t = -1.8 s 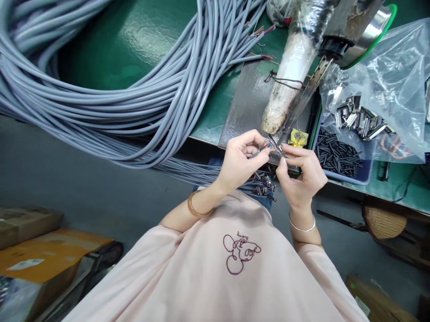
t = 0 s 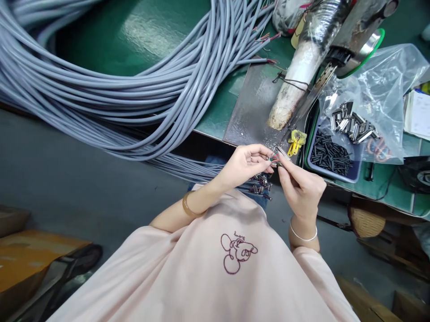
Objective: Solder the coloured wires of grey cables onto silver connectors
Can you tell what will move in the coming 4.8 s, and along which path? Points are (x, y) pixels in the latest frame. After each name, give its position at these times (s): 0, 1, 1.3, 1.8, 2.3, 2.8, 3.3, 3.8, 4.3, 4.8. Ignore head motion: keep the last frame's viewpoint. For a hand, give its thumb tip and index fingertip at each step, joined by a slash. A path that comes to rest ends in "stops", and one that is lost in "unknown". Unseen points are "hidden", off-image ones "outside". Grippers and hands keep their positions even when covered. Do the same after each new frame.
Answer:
grey cable with coloured wires and silver connector: (280, 153) (280, 152) (281, 152) (281, 154) (283, 165) (280, 161) (279, 154) (279, 154) (279, 154) (279, 149)
left hand: (273, 166)/(274, 159) (272, 166)/(272, 160) (273, 167)/(273, 164) (270, 165)/(273, 166) (277, 172)/(270, 170) (277, 164)/(269, 164) (274, 162)/(267, 161) (273, 162)/(266, 162) (273, 161)/(267, 163) (272, 154)/(264, 154)
right hand: (280, 168)/(277, 153) (278, 170)/(275, 161) (281, 170)/(279, 158) (269, 177)/(269, 177) (300, 167)/(297, 168) (304, 161)/(299, 154) (283, 161)/(280, 152) (282, 160)/(281, 151) (282, 161)/(282, 151) (320, 169)/(339, 158)

